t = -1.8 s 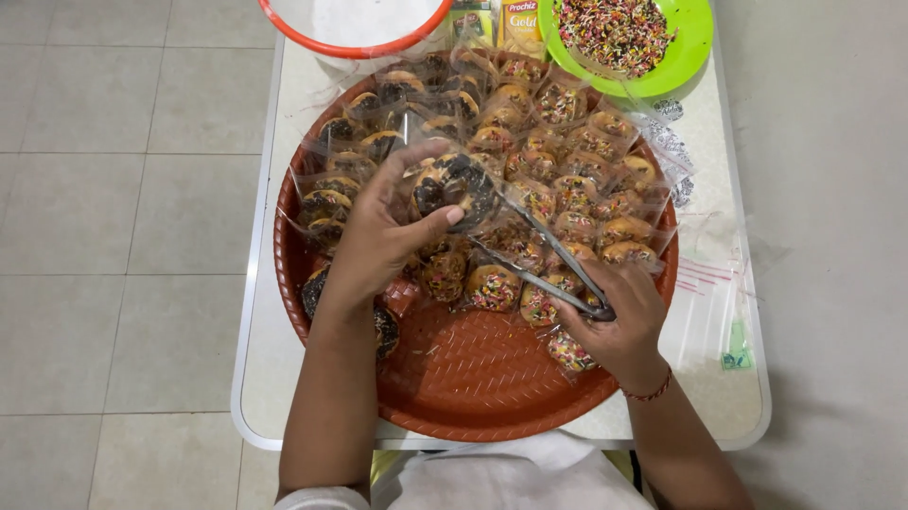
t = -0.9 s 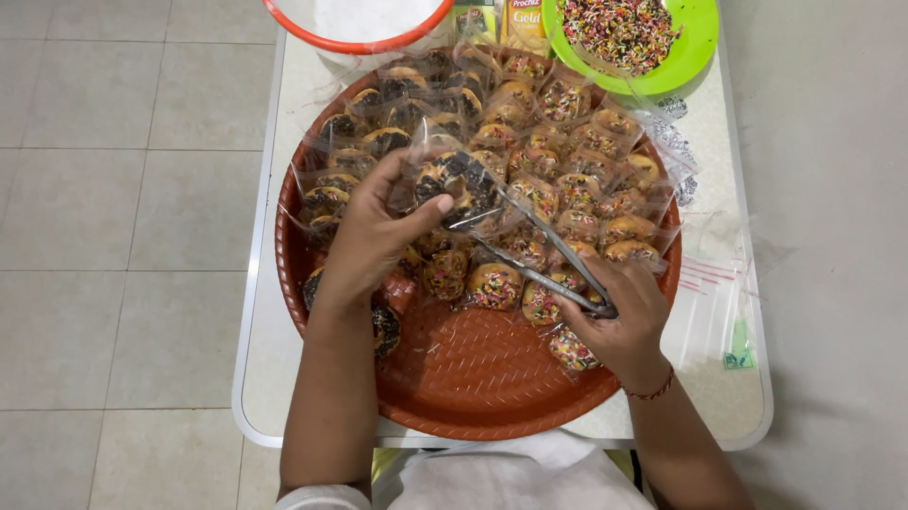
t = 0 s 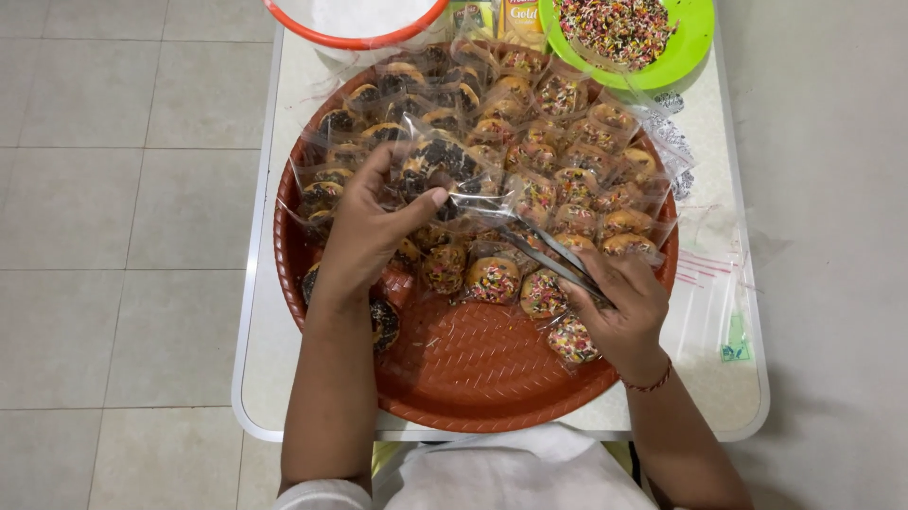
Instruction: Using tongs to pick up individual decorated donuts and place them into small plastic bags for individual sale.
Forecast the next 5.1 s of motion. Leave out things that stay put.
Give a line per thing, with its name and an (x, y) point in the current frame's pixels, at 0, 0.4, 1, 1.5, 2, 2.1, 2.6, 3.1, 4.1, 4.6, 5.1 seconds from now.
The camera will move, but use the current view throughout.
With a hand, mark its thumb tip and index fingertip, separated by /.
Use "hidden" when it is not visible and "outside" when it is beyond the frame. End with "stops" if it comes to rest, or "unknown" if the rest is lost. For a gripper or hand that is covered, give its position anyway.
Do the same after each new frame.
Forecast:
metal tongs: (546, 255) (523, 317) (482, 360) stops
chocolate-topped donut: (436, 173) (340, 143) (484, 226) (449, 281) (369, 259) (368, 255) (382, 261) stops
small clear plastic bag: (447, 173) (356, 131) (504, 223) (459, 278) (369, 256) (368, 252) (375, 255) (383, 258) stops
small clear plastic bag: hidden hidden hidden hidden hidden hidden hidden (691, 305) (493, 260) (493, 263) (395, 216)
left hand: (434, 197)/(417, 153) (349, 162)/(317, 130) (479, 247)/(454, 202) (210, 173)/(239, 183) (219, 201)/(235, 216) (246, 188)/(259, 202) (414, 209)/(416, 211) (391, 177)/(394, 189) (494, 229)/(499, 212) (502, 257)/(486, 156) (406, 189)/(408, 201)
right hand: (564, 278)/(576, 248) (551, 343)/(549, 305) (528, 308)/(592, 189) (468, 300)/(471, 261) (413, 269)/(394, 271) (413, 274)/(390, 256) (710, 280)/(694, 259) (677, 295)/(664, 283) (539, 229)/(526, 204) (547, 227)/(541, 224) (538, 278)/(541, 266)

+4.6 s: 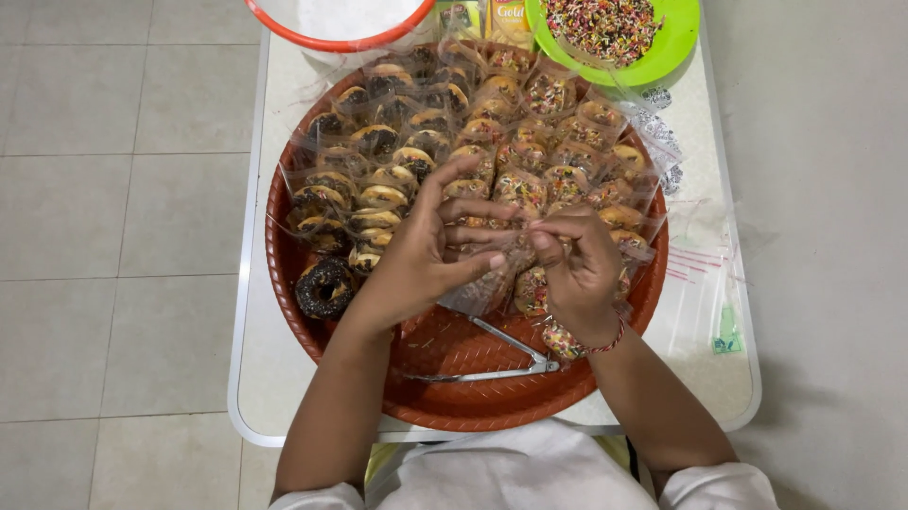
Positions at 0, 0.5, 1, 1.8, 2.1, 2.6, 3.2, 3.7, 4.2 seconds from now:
metal tongs: (492, 356) (492, 356) (469, 353) (390, 323) (472, 291) (570, 201) (556, 218) (560, 228) (558, 221)
small clear plastic bag: (490, 266) (390, 224) (278, 211) (292, 229) (310, 181) (444, 216) (430, 223) (432, 227) (446, 213)
chocolate-topped donut: (325, 288) (325, 288) (325, 288) (325, 288) (387, 269) (505, 151) (482, 178) (479, 198) (484, 189)
left hand: (498, 261)/(479, 162) (400, 197)/(403, 208) (244, 201)/(263, 196) (255, 215)/(260, 206) (288, 172)/(282, 169) (441, 189)/(444, 182) (436, 206)/(427, 210) (439, 205)/(423, 202) (449, 195)/(432, 155)
right hand: (542, 229)/(536, 227) (534, 280)/(537, 269) (490, 389)/(484, 325) (418, 346)/(411, 293) (507, 328)/(493, 263) (570, 237)/(591, 187) (563, 248)/(577, 203) stops

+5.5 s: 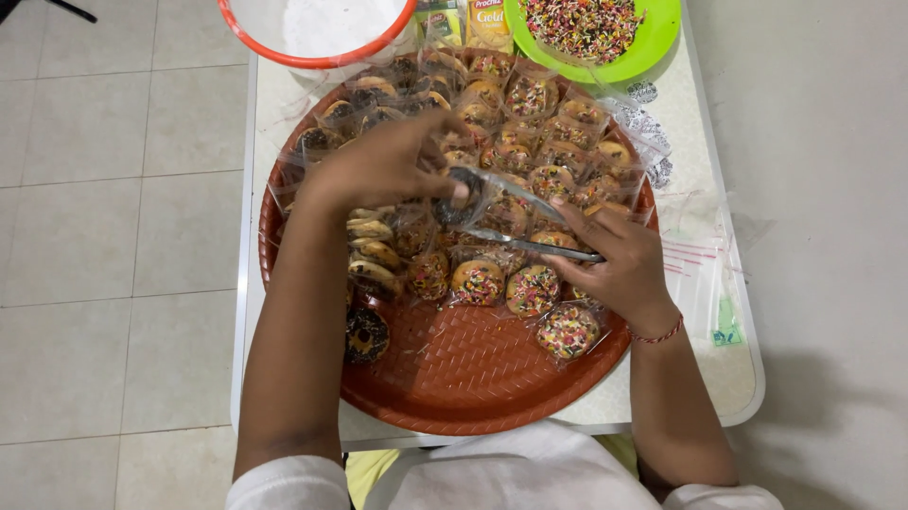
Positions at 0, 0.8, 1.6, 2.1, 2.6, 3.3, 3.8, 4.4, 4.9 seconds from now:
metal tongs: (528, 222) (535, 209) (534, 211) (536, 212) (543, 194) (575, 241) (496, 364) stops
small clear plastic bag: (457, 205) (437, 144) (426, 137) (445, 152) (392, 198) (430, 326) (430, 314) (430, 300) (430, 300)
chocolate-topped donut: (458, 197) (455, 146) (435, 145) (443, 150) (386, 193) (428, 331) (429, 319) (430, 304) (430, 304)
left hand: (459, 192)/(464, 141) (448, 153)/(424, 132) (424, 149)/(407, 128) (460, 174)/(435, 152) (391, 243)/(335, 135) (392, 322)/(452, 278) (440, 304)/(482, 271) (364, 271)/(367, 268) (340, 183)/(336, 178)
right hand: (547, 248)/(555, 201) (548, 244)/(570, 191) (550, 244)/(565, 202) (552, 240)/(565, 201) (554, 231)/(582, 189) (586, 279)/(596, 215) (517, 383)/(508, 338) (667, 303)/(655, 270) (671, 277)/(665, 269)

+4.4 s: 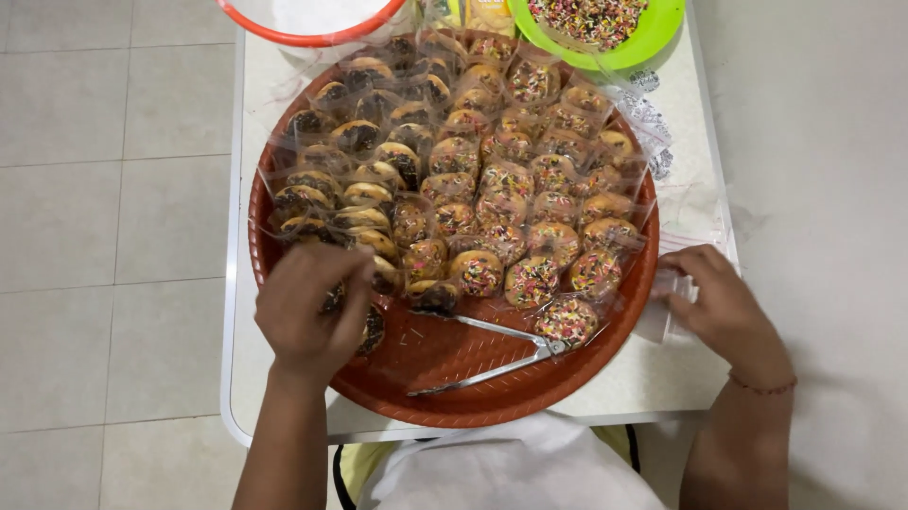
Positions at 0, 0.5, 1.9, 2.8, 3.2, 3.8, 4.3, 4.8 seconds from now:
small clear plastic bag: (670, 290) (676, 288) (520, 241) (510, 262) (490, 224) (499, 234) (513, 208) (531, 216)
left hand: (366, 261)/(370, 257) (344, 168)/(340, 162) (507, 230)/(513, 213) (521, 269)/(526, 204) (447, 179)/(435, 135) (447, 180)/(424, 133) (477, 205)/(490, 153) (524, 269)/(527, 169)
right hand: (667, 296)/(656, 262) (672, 270)/(666, 262) (536, 234)/(538, 229) (575, 299)/(512, 280) (523, 284)/(515, 206) (489, 283)/(474, 244) (502, 256)/(498, 221) (500, 268)/(495, 233)

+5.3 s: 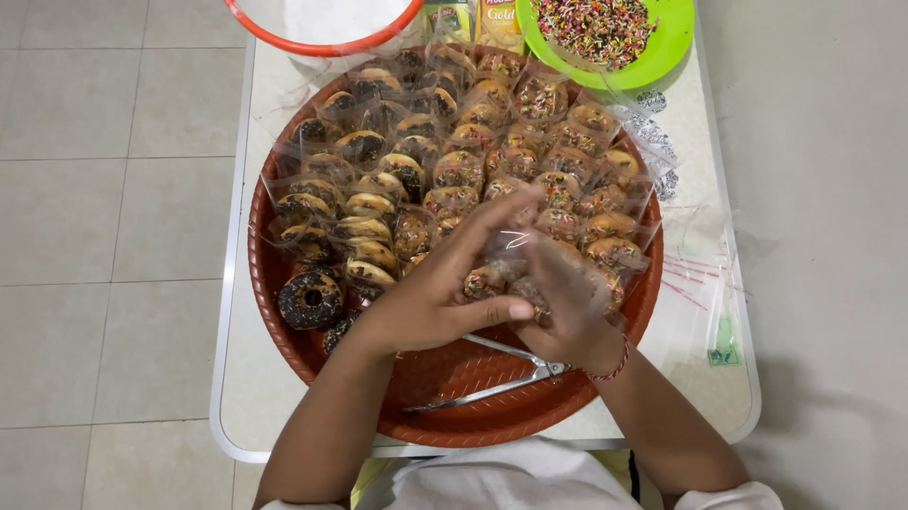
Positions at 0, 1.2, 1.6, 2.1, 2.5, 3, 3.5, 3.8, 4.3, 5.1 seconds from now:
metal tongs: (497, 371) (468, 371) (463, 374) (415, 364) (492, 336) (533, 225) (535, 232) (534, 227) (539, 231) (537, 235)
small clear plastic bag: (539, 262) (309, 225) (325, 232) (345, 230) (309, 194) (393, 160) (422, 172) (425, 153) (420, 147) (438, 166)
chocolate-topped donut: (338, 334) (338, 334) (338, 334) (338, 334) (396, 335) (457, 175) (457, 186) (462, 174) (449, 163) (444, 173)
left hand: (530, 311)/(534, 195) (224, 194)/(260, 165) (256, 205)/(290, 175) (288, 198)/(313, 173) (240, 162)/(269, 142) (355, 123)/(367, 113) (391, 135)/(399, 91) (415, 149)/(402, 110) (446, 174)/(347, 75) (454, 197)/(430, 117)
right hand: (515, 303)/(533, 248) (500, 414)/(496, 345) (491, 405)/(493, 340) (434, 389)/(458, 353) (529, 376)/(524, 316) (544, 268)/(570, 219) (545, 278)/(568, 228) (541, 270)/(572, 226) (544, 266)/(578, 227) (543, 271)/(576, 233)

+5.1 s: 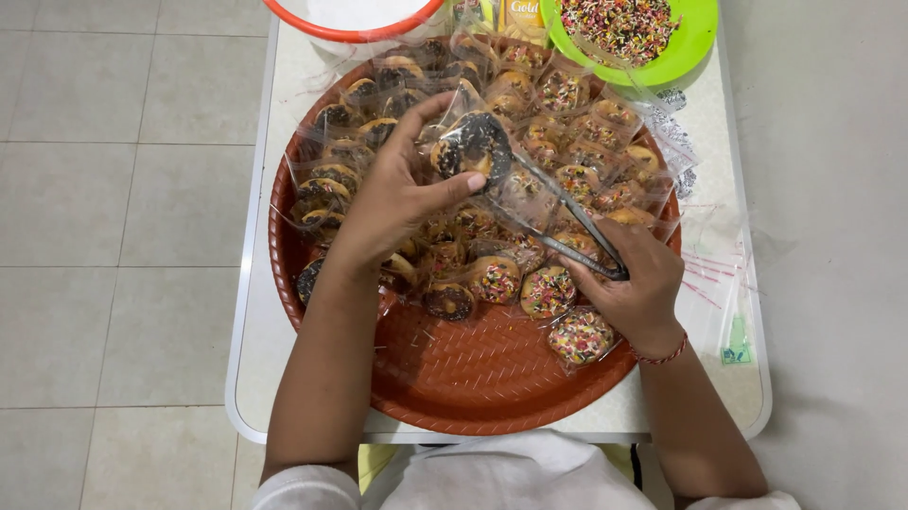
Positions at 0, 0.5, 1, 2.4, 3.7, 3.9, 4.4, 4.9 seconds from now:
metal tongs: (559, 220) (558, 220) (589, 202) (482, 369) (507, 372) stops
small clear plastic bag: (465, 146) (473, 153) (339, 113) (407, 310) (407, 310) (407, 310) hidden hidden
chocolate-topped donut: (471, 153) (470, 153) (332, 119) (407, 314) (407, 314) (407, 314) hidden hidden
small clear plastic bag: hidden hidden hidden hidden (700, 299) (697, 266) (533, 250) (590, 228)
left hand: (478, 178)/(456, 99) (468, 167)/(464, 123) (340, 159)/(312, 111) (403, 333)/(385, 297) (352, 305)/(357, 302) (438, 290)/(438, 273) (522, 257)/(512, 217) (523, 271)/(529, 224)
right hand: (560, 258)/(595, 221) (561, 252)/(593, 217) (578, 243)/(629, 206) (520, 402)/(510, 340) (733, 288)/(727, 280) (740, 248)/(731, 245) (586, 247)/(587, 177) (661, 211)/(682, 200)

